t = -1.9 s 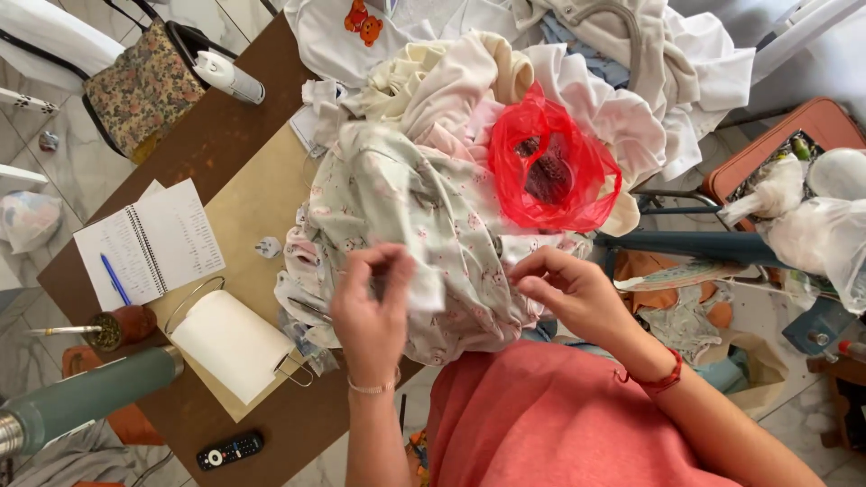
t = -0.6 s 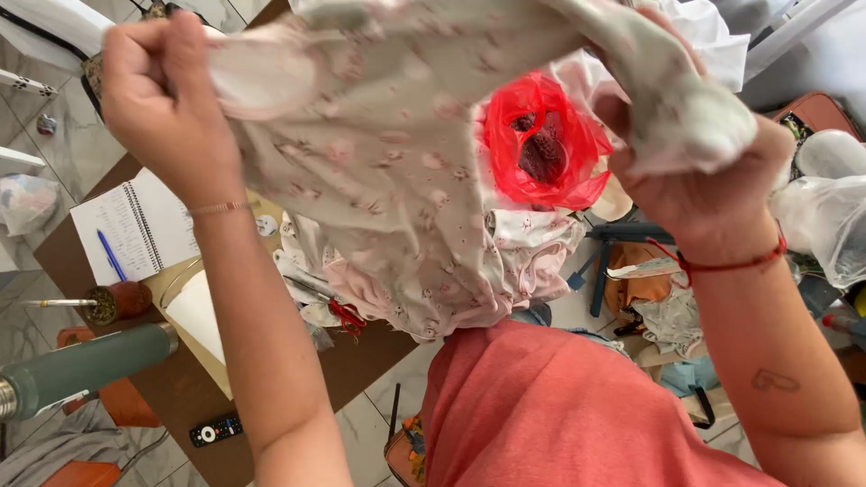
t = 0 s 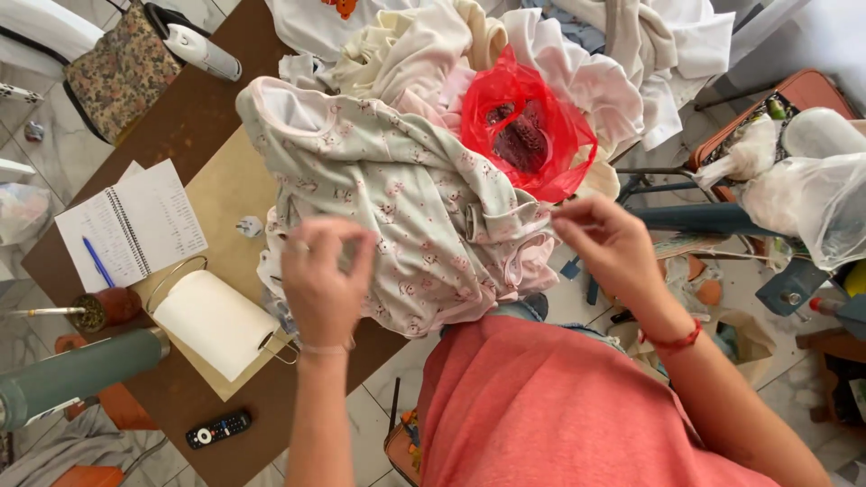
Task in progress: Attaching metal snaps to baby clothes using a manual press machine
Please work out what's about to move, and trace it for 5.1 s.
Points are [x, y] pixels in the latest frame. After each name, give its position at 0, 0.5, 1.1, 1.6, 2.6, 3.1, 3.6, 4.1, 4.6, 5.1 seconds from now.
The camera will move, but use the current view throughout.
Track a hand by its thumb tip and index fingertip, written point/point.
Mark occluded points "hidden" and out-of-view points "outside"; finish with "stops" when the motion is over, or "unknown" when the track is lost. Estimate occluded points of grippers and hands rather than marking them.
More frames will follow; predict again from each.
pale green printed baby bodysuit with pink trim: [392, 210] [421, 211] outside outside outside outside outside outside outside outside
left hand: [376, 226]/[354, 226] [486, 270]/[478, 258] outside/[860, 434] outside outside outside outside outside outside/[861, 479] outside/[803, 469]
right hand: [549, 227]/[552, 208] [527, 262]/[518, 259] outside outside outside outside outside outside outside outside

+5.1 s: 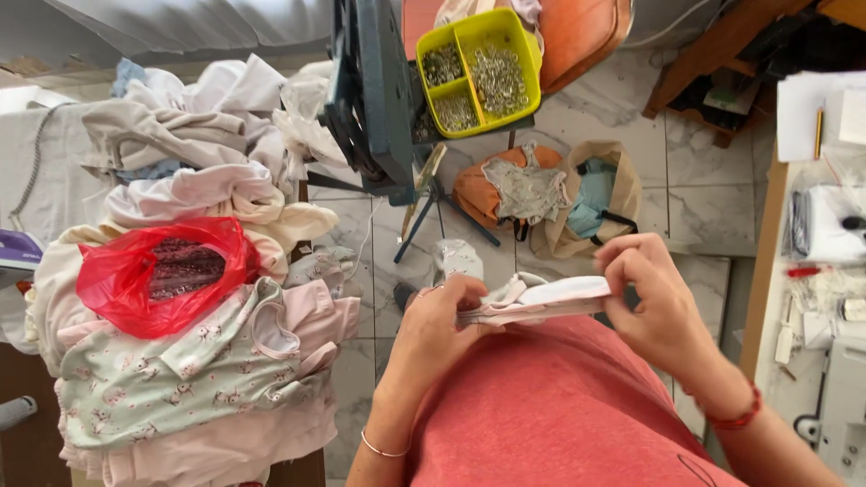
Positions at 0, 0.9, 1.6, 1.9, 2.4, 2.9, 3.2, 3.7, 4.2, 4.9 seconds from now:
pale green printed baby bodysuit with pink trim: [528, 298] [496, 307] [415, 276] [405, 251] [413, 232] [409, 243] [405, 242] [395, 242] stops
left hand: [496, 325]/[475, 300] [483, 349]/[470, 339] [423, 299]/[428, 281] [417, 250]/[427, 251] [421, 241]/[431, 243] [418, 256]/[430, 256] [411, 253]/[424, 253] [403, 250]/[416, 242] [408, 250]/[421, 248] [404, 249]/[415, 241]
right hand: [610, 285]/[616, 297] [557, 297]/[567, 277] [456, 282]/[453, 267] [453, 247]/[459, 229] [470, 118]/[470, 117] [449, 63]/[464, 64] [438, 61]/[450, 64] [400, 187]/[400, 182] [423, 190]/[424, 176] [492, 93]/[486, 87]

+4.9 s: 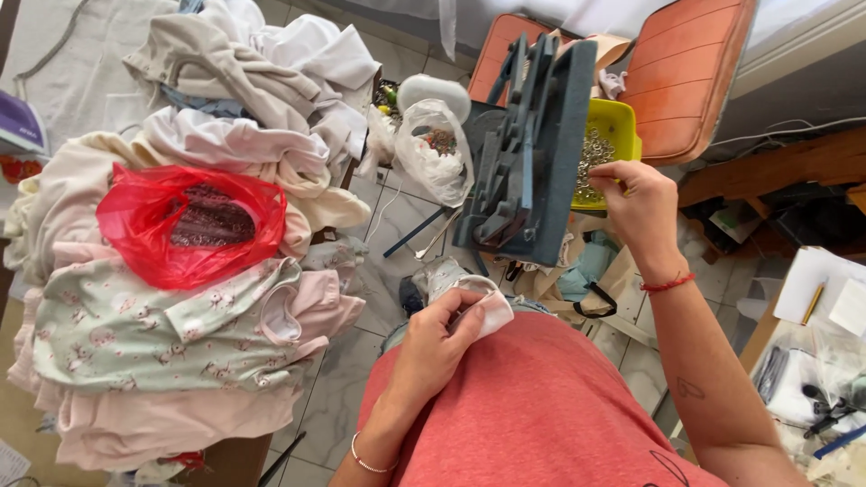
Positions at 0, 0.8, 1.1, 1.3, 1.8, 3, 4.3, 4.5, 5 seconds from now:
pale green printed baby bodysuit with pink trim: [474, 295] [471, 300] [460, 308] [456, 312] [460, 308] [463, 315] [478, 305] [473, 291] [471, 278]
left hand: [480, 311]/[489, 305] [480, 315]/[489, 305] [477, 318]/[483, 304] [475, 319]/[483, 306] [476, 321]/[484, 308] [472, 323]/[470, 306] [496, 347]/[481, 323] [488, 325]/[484, 315] [460, 243]/[457, 245]
right hand: [591, 180]/[590, 174] [582, 186]/[589, 175] [582, 189]/[589, 186] [582, 183]/[588, 182] [589, 180]/[592, 187] [489, 303]/[481, 295] [493, 344]/[479, 331] [497, 325]/[484, 313] [515, 253]/[510, 245]

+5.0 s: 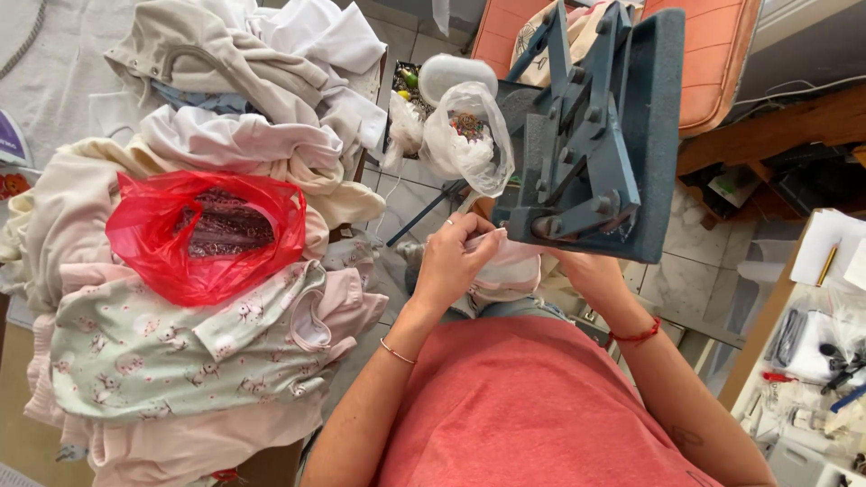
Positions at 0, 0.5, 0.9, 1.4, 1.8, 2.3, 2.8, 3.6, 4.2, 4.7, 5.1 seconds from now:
pale green printed baby bodysuit with pink trim: [509, 271] [500, 258] [496, 243] [496, 262] [510, 290] [542, 294] [525, 277] [523, 283] [527, 274] [528, 272] [516, 277]
left hand: [502, 238]/[496, 239] [497, 226]/[492, 224] [496, 227]/[489, 225] [494, 229]/[488, 227] [521, 266]/[517, 251] [545, 286]/[538, 291] [529, 283]/[528, 279] [525, 284]/[524, 279] [531, 280]/[532, 277] [532, 279]/[532, 278] [523, 278]/[523, 275]
right hand: [548, 241]/[543, 233] [558, 246]/[555, 241] [547, 240]/[545, 231] [524, 245]/[527, 226] [529, 261]/[530, 254] [594, 123]/[600, 127] [601, 109]/[603, 106] [557, 182]/[556, 181] [566, 189]/[569, 184] [609, 170]/[614, 162] [570, 205]/[576, 208]

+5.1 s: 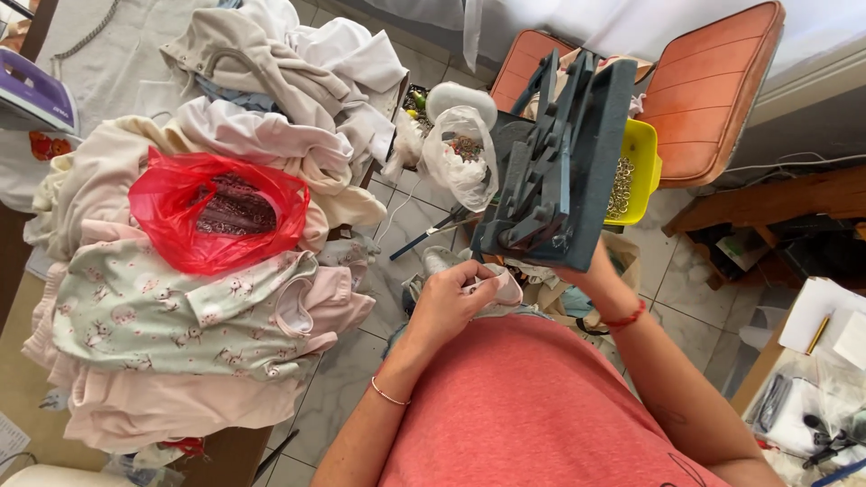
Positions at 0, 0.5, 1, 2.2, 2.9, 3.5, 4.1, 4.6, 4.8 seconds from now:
pale green printed baby bodysuit with pink trim: [490, 284] [478, 285] [484, 291] [461, 237] [473, 252] [481, 287] [490, 305] [485, 305] [480, 303]
left hand: [496, 286]/[497, 284] [489, 286]/[492, 284] [493, 282]/[496, 278] [472, 237]/[474, 241] [475, 242]/[478, 242] [493, 304]/[497, 304] [496, 317]/[498, 307] stops
right hand: [555, 230]/[560, 232] [519, 251]/[521, 242] [509, 279]/[502, 268] [533, 257]/[518, 239] [540, 260]/[520, 236] [589, 198]/[596, 202] [570, 183]/[575, 183] [565, 192]/[568, 194] [542, 227]/[542, 221]

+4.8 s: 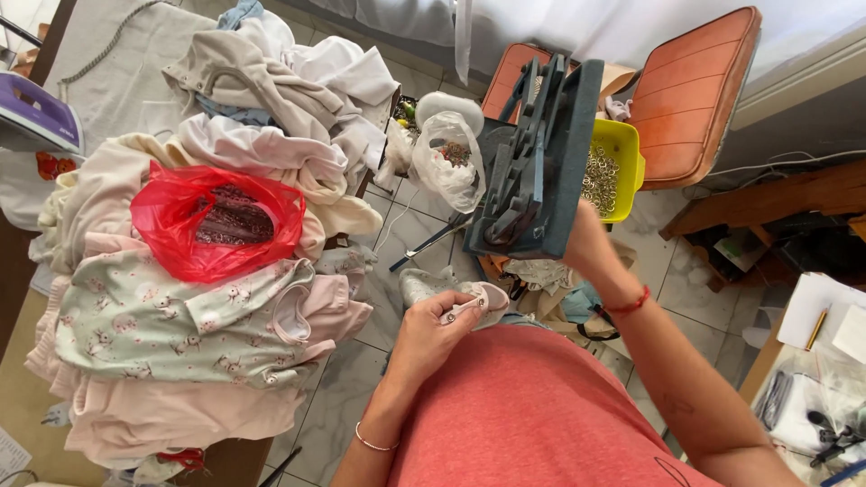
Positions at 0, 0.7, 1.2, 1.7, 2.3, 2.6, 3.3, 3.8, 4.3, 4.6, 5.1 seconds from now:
right hand: [529, 228]/[529, 223] [497, 235]/[485, 226] [499, 235]/[484, 228] [582, 204]/[585, 200] [585, 202]/[589, 203] [587, 205]/[590, 204] [582, 206]/[587, 202] [587, 200]/[588, 198] [595, 189]/[586, 191] [527, 215]/[528, 217] [497, 232]/[495, 224]

